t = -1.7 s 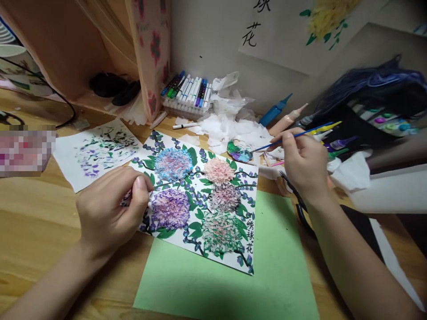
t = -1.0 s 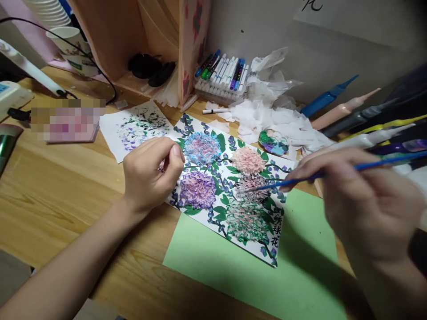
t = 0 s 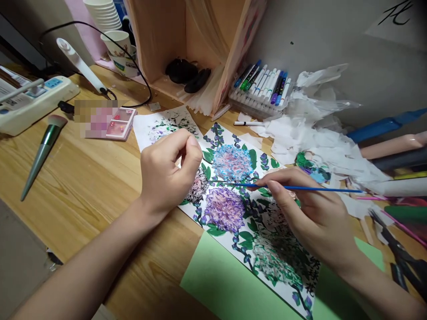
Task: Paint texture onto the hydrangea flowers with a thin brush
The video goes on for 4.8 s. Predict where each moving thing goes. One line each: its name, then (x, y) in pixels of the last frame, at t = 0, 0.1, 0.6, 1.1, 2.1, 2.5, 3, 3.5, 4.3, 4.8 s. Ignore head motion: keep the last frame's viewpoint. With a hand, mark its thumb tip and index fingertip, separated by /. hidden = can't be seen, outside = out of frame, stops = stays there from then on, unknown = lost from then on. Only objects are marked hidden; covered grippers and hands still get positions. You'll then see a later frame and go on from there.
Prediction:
thin blue paintbrush: (284, 187) (286, 188) (287, 187) outside outside (360, 221) (349, 216) (347, 215) outside outside
left hand: (195, 139)/(200, 160) (193, 139)/(199, 159) (194, 138)/(199, 159) (215, 161)/(217, 176) (218, 165)/(220, 178) (220, 164)/(222, 181) (218, 164)/(221, 181) (219, 163)/(220, 179) (219, 166)/(221, 178) (220, 168)/(222, 181)
right hand: (270, 186)/(260, 187) (272, 186)/(260, 187) (273, 185)/(262, 186) outside outside/(384, 193) (316, 208)/(298, 211) (310, 205)/(292, 210) (313, 205)/(294, 208) (404, 149)/(371, 171) (423, 152)/(372, 161)

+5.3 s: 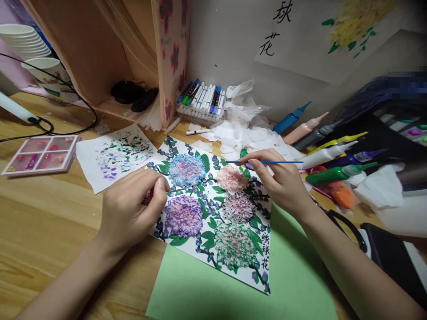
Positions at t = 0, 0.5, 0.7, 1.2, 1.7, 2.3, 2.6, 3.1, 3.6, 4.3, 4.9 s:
thin blue paintbrush: (262, 163) (256, 164) (259, 163) (258, 163) (309, 141) (303, 141) (307, 145) (259, 164) (269, 161) (306, 145) (256, 177)
right hand: (250, 161)/(241, 162) (246, 164)/(237, 163) (248, 163)/(239, 162) (249, 163)/(239, 162) (298, 136)/(283, 151) (285, 140)/(279, 157) (286, 142)/(270, 151) (249, 164)/(238, 166) (259, 159)/(248, 162) (290, 142)/(282, 157) (247, 176)/(237, 180)

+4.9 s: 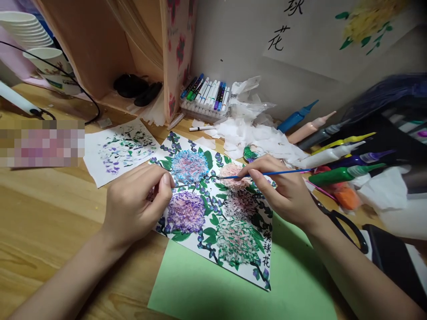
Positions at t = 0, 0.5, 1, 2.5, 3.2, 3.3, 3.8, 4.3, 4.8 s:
thin blue paintbrush: (262, 174) (264, 174) (285, 170) (346, 142) (352, 227) (352, 227) (335, 226) (333, 224) (333, 222)
left hand: (167, 178)/(170, 191) (167, 178)/(170, 190) (166, 176)/(168, 191) (167, 177)/(172, 186) (183, 196)/(187, 203) (180, 194)/(184, 201) (180, 193)/(185, 201) (180, 192)/(183, 200) (180, 192)/(182, 199)
right hand: (252, 173)/(241, 177) (252, 174)/(241, 177) (271, 167)/(256, 173) (336, 136)/(308, 149) (324, 215)/(317, 215) (323, 216)/(317, 216) (305, 216)/(303, 214) stops

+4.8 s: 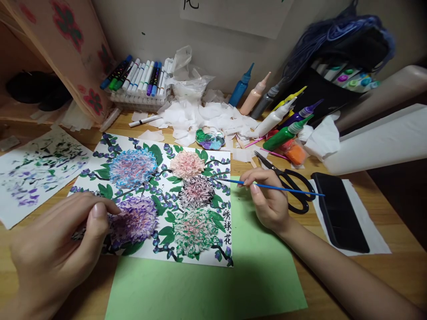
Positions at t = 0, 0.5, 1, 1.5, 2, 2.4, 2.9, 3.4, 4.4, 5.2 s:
thin blue paintbrush: (272, 188) (271, 189) (288, 182) (259, 152) (254, 153) (255, 156) (260, 156) (131, 156) (83, 190) (86, 183)
left hand: (105, 209)/(117, 213) (105, 208)/(117, 213) (104, 208)/(117, 213) (105, 208)/(112, 219) (94, 209)/(104, 219) outside/(32, 190) outside/(33, 187) (6, 159)/(36, 171) (30, 161)/(38, 175) (32, 161)/(40, 174)
right hand: (252, 186)/(248, 186) (250, 187)/(246, 187) (269, 174)/(260, 173) (247, 147)/(240, 148) (245, 150)/(239, 153) (247, 153)/(240, 154) (253, 154)/(243, 157) (124, 156)/(114, 161) (83, 199)/(68, 196) (88, 194)/(72, 191)

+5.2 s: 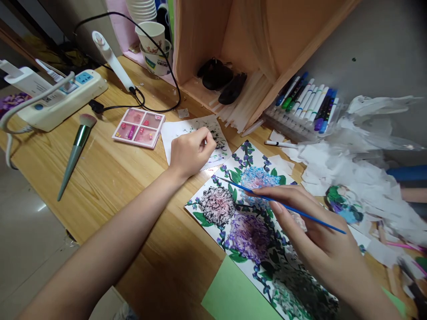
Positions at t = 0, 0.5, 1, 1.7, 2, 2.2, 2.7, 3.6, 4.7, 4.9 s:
thin blue paintbrush: (278, 203) (281, 205) (283, 203) (284, 199) outside outside outside outside (279, 203) (281, 203)
left hand: (209, 138)/(206, 149) (209, 137)/(206, 149) (210, 137)/(206, 149) (209, 137)/(206, 149) (209, 137)/(208, 149) (211, 138)/(209, 149) (216, 143)/(212, 151) (213, 140)/(211, 150) (216, 144)/(212, 156) (217, 144)/(212, 156)
right hand: (270, 210)/(254, 196) (273, 210)/(257, 196) (270, 206)/(255, 195) (270, 203)/(256, 191) (391, 195)/(355, 182) outside outside outside (275, 203)/(259, 201) (278, 202)/(260, 200)

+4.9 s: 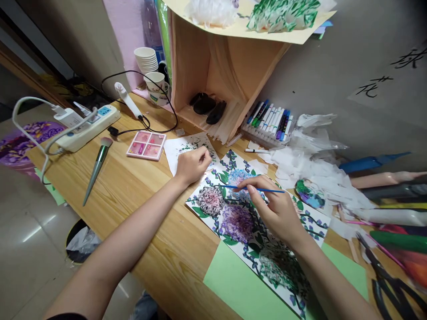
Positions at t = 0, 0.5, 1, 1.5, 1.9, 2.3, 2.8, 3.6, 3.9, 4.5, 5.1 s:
thin blue paintbrush: (251, 188) (254, 188) (277, 225) (267, 241) (262, 240) (260, 243) (401, 213) (406, 218) (340, 265) (263, 261) (263, 262)
left hand: (208, 154)/(205, 163) (208, 153)/(205, 163) (208, 153)/(206, 163) (207, 153)/(206, 162) (207, 153)/(206, 162) (208, 152)/(205, 162) (208, 151)/(207, 160) (228, 179)/(226, 188) (222, 175)/(219, 185) stops
right hand: (249, 187)/(239, 189) (249, 187)/(240, 188) (268, 220)/(252, 226) (260, 238)/(247, 244) (256, 238)/(246, 244) (254, 240)/(244, 246) (405, 208)/(368, 207) (420, 211)/(385, 212) (358, 263)/(323, 257) (262, 260)/(248, 262) (262, 260)/(248, 261)

